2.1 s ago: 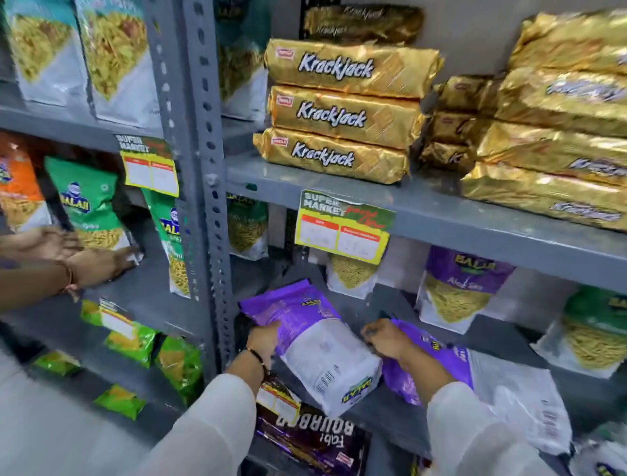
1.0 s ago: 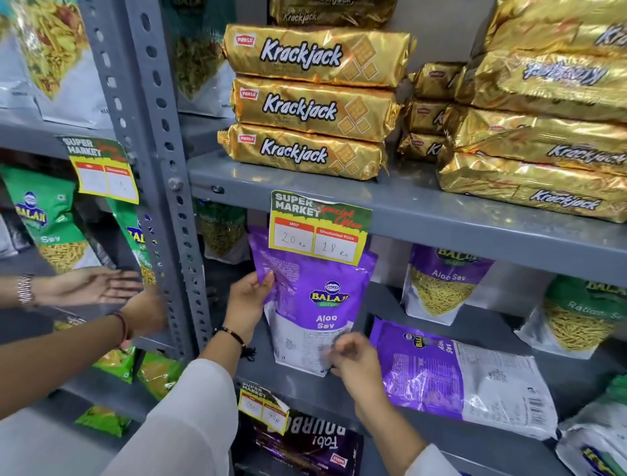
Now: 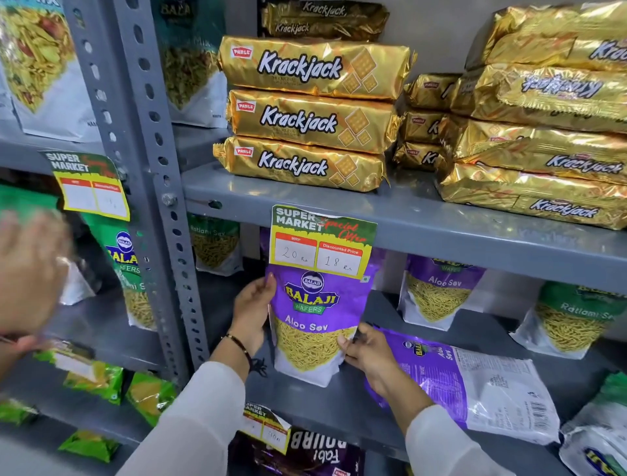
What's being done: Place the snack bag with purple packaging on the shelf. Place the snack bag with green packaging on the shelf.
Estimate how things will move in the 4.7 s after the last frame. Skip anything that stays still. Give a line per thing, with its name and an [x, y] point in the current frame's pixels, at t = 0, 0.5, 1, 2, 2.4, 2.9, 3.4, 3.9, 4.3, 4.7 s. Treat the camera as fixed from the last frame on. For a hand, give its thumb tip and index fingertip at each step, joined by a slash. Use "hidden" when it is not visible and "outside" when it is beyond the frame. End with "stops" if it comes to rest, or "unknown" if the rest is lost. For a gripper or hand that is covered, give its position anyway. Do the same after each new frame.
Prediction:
purple Aloo Sev snack bag: [315, 309] [299, 314] stops
purple Aloo Sev snack bag: [465, 385] [465, 385] [462, 382] [480, 345] [500, 357] [470, 348] [451, 343] stops
green Ratlami Sev snack bag: [600, 432] [600, 432] [600, 432] [600, 432] [600, 432] [600, 432] [600, 432] outside outside outside
left hand: [274, 278]/[279, 279] [328, 353]/[337, 362] [412, 389]/[412, 391] [449, 319]/[447, 322] [498, 348]/[494, 347] [436, 304]/[431, 314] [592, 360]/[580, 356] [586, 402]/[557, 397] [610, 453]/outside [581, 413]/[587, 407]
right hand: [337, 341]/[337, 330] [448, 336]/[442, 335] [466, 346]/[463, 345] [470, 394]/[478, 375] [485, 419]/[495, 375] [490, 384]/[493, 360] outside outside outside outside

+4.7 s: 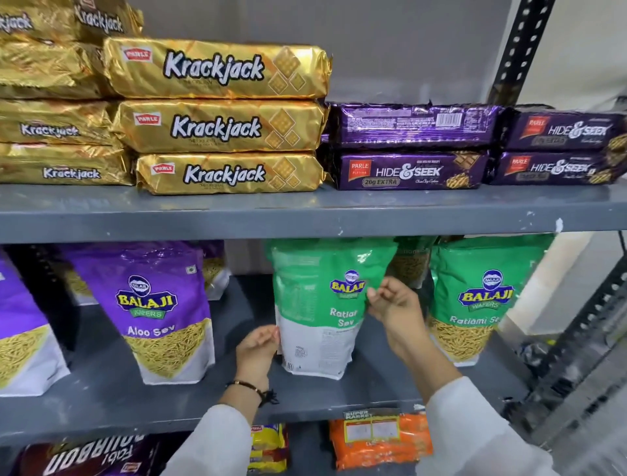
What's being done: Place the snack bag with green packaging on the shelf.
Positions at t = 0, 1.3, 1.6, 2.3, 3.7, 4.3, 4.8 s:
green Ratlami Sev snack bag: [480, 297] [480, 297] [480, 297] [470, 300] [467, 297] [474, 302] [478, 301]
left hand: [276, 339]/[279, 332] [284, 319]/[282, 305] [285, 324]/[286, 314] [462, 352]/[449, 316] [459, 354]/[438, 315] [462, 360]/[439, 320] [416, 359]/[404, 316]
right hand: [367, 294]/[366, 291] [343, 306]/[338, 291] [342, 303]/[345, 289] [507, 355]/[503, 320] [488, 356]/[487, 321] [492, 358]/[490, 324] [502, 361]/[506, 340]

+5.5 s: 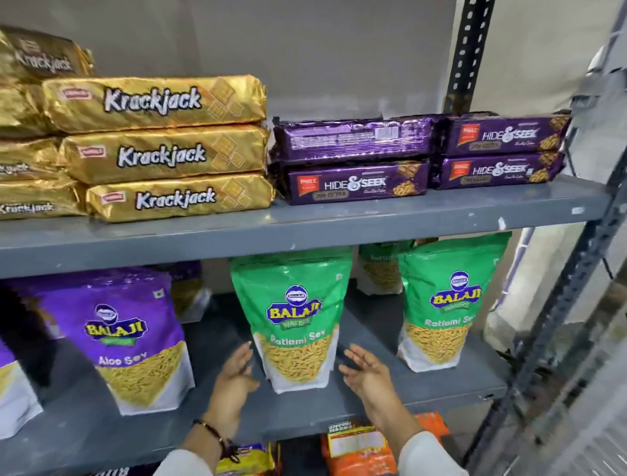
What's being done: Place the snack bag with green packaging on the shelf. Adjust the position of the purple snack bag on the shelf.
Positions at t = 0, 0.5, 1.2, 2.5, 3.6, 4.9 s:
purple Aloo Sev snack bag: [125, 341] [125, 341] [125, 341] [125, 341] [125, 341] [140, 344]
green Ratlami Sev snack bag: [294, 320] [299, 321] [302, 320] [302, 320] [336, 317] [336, 317]
left hand: [255, 388]/[252, 348] [271, 400]/[268, 353] [274, 395]/[271, 349] [271, 397]/[265, 351] [79, 418]/[86, 375] [108, 406]/[116, 358]
right hand: [346, 375]/[346, 348] [348, 382]/[332, 342] [346, 382]/[335, 344] [343, 379]/[339, 343] [200, 383]/[197, 367] [177, 397]/[186, 366]

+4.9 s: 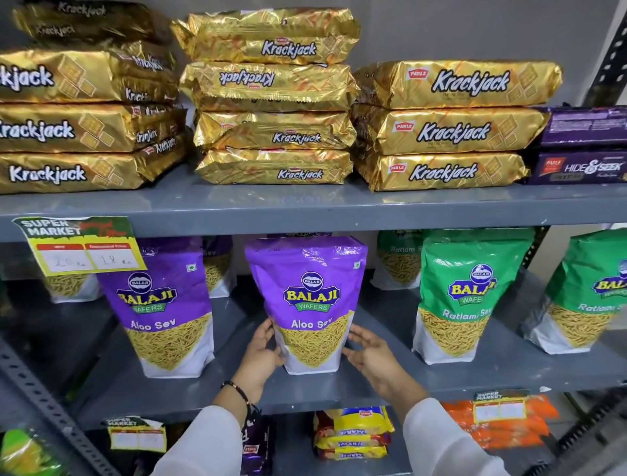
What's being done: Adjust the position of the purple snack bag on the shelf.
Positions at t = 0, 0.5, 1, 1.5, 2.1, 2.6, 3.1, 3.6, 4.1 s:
purple Aloo Sev snack bag: [160, 309] [160, 309] [160, 309] [160, 309] [160, 309] [175, 310] [173, 313] stops
left hand: [282, 359]/[275, 318] [287, 357]/[277, 318] [283, 362]/[275, 321] [233, 370]/[239, 345] [124, 347]/[116, 319] [135, 357]/[139, 319] [125, 366]/[132, 327] [124, 365]/[130, 325] [112, 376]/[114, 343]
right hand: [346, 355]/[343, 329] [346, 355]/[342, 328] [346, 357]/[345, 328] [313, 368]/[310, 352] [229, 357]/[232, 330] [203, 362]/[208, 326] [200, 368]/[209, 331] [202, 369]/[211, 331] [208, 377]/[216, 336]

